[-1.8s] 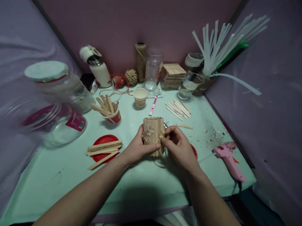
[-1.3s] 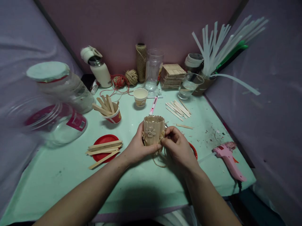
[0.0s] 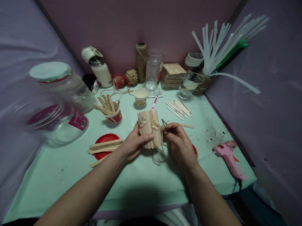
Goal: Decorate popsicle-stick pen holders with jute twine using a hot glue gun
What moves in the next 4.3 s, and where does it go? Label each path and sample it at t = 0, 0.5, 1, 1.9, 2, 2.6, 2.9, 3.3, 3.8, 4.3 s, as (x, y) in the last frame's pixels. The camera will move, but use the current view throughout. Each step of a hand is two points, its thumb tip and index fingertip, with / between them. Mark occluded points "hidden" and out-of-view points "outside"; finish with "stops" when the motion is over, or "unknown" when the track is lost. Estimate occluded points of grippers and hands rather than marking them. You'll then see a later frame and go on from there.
popsicle-stick pen holder: (150, 129) (139, 119) (125, 114) (139, 121) (141, 121) (145, 122) (145, 123) (145, 123) (146, 122) (149, 126)
jute twine strand: (160, 151) (153, 145) (153, 133) (154, 138) (155, 138) (157, 138) (157, 138) (158, 137) stops
left hand: (155, 135)/(150, 120) (144, 125)/(140, 111) (135, 116)/(119, 103) (143, 123)/(135, 112) (146, 126)/(136, 112) (152, 131)/(142, 114) (152, 132)/(143, 114) (151, 132)/(144, 115) (152, 133)/(145, 116) (154, 138)/(149, 116)
right hand: (166, 133)/(167, 128) (153, 139)/(154, 132) (200, 131)/(206, 128) (159, 138)/(156, 140) (161, 137)/(156, 139) (162, 137)/(158, 138) (162, 137)/(158, 138) (162, 135)/(160, 137) (162, 135)/(160, 138) (162, 134)/(161, 136)

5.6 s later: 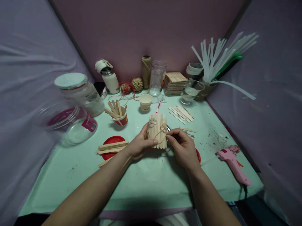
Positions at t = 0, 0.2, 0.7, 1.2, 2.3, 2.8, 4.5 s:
jute twine strand: (166, 137) (166, 137) (167, 136) (167, 137) (167, 136) (167, 136) (167, 151)
left hand: (160, 142)/(157, 122) (160, 142)/(157, 123) (156, 137)/(159, 125) (155, 138)/(159, 125) (159, 141)/(156, 123) (155, 136)/(156, 126) (155, 142)/(156, 124)

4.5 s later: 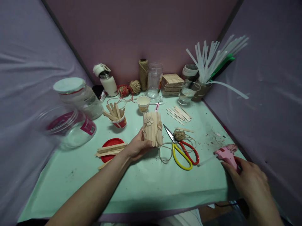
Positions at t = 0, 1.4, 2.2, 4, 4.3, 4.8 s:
pink hot glue gun: (228, 158) (228, 158) (228, 158) (246, 155) (225, 168) (187, 167)
jute twine strand: (165, 151) (163, 148) (162, 145) (162, 153) stops
left hand: (152, 143)/(154, 125) (156, 142)/(153, 123) (159, 144)/(153, 124) (151, 133)/(152, 125) (153, 135)/(152, 125) (154, 136)/(153, 123)

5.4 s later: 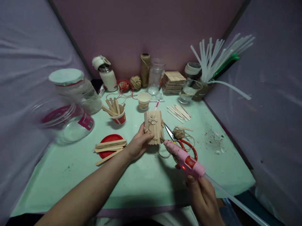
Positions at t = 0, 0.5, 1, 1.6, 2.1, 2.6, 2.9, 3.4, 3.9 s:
pink hot glue gun: (186, 163) (186, 163) (187, 163) (232, 164) (223, 157) stops
jute twine strand: (163, 151) (163, 151) (163, 151) (163, 151) (163, 151) (159, 143) stops
right hand: (186, 174)/(179, 164) (187, 174)/(178, 165) (187, 173)/(178, 165) (224, 170)/(213, 164) (218, 155)/(227, 148) (165, 143)/(162, 134) (167, 144)/(161, 135) (165, 145)/(160, 136) (165, 145)/(158, 135)

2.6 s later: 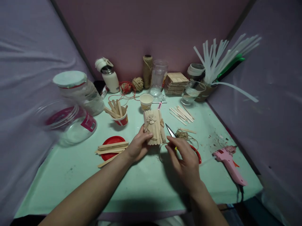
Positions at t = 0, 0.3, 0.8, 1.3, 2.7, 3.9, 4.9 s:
popsicle-stick pen holder: (154, 127) (155, 128) (155, 128) (155, 129) (156, 126) (158, 129) (163, 136)
jute twine strand: (163, 147) (164, 145) (163, 145) (164, 145) (166, 148) (171, 149) (181, 146)
left hand: (154, 133)/(153, 120) (156, 134)/(154, 121) (155, 134)/(154, 120) (156, 134)/(154, 121) (153, 130)/(155, 120) (159, 142)/(158, 126) (158, 149)/(164, 129)
right hand: (168, 146)/(165, 137) (170, 147)/(164, 138) (168, 148)/(163, 139) (168, 148)/(161, 138) (165, 148)/(169, 144) (168, 146)/(169, 147) (174, 142)/(175, 143)

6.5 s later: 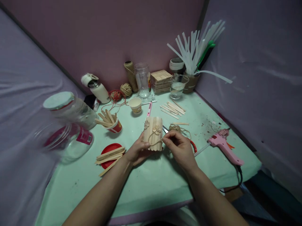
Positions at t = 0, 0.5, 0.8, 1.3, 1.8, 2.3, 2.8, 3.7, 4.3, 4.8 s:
popsicle-stick pen holder: (153, 134) (154, 135) (154, 135) (154, 135) (155, 136) (154, 136) (151, 136) (146, 133) (143, 130) (143, 133)
jute twine strand: (161, 141) (161, 140) (161, 140) (161, 139) (160, 141) (159, 141) (155, 142) (157, 145) stops
left hand: (151, 144)/(154, 127) (152, 146)/(156, 130) (152, 146)/(156, 130) (153, 147)/(156, 129) (153, 147)/(155, 126) (154, 146)/(151, 124) (155, 144)/(149, 124) (148, 138)/(146, 125) (145, 135)/(142, 124) (140, 132)/(145, 127)
right hand: (163, 138)/(164, 140) (163, 137)/(164, 140) (163, 137)/(164, 140) (163, 138)/(164, 140) (161, 139)/(163, 141) (161, 140)/(163, 142) (156, 140)/(159, 142) (167, 135)/(172, 131) (217, 142)/(215, 143) (198, 146)/(193, 151)

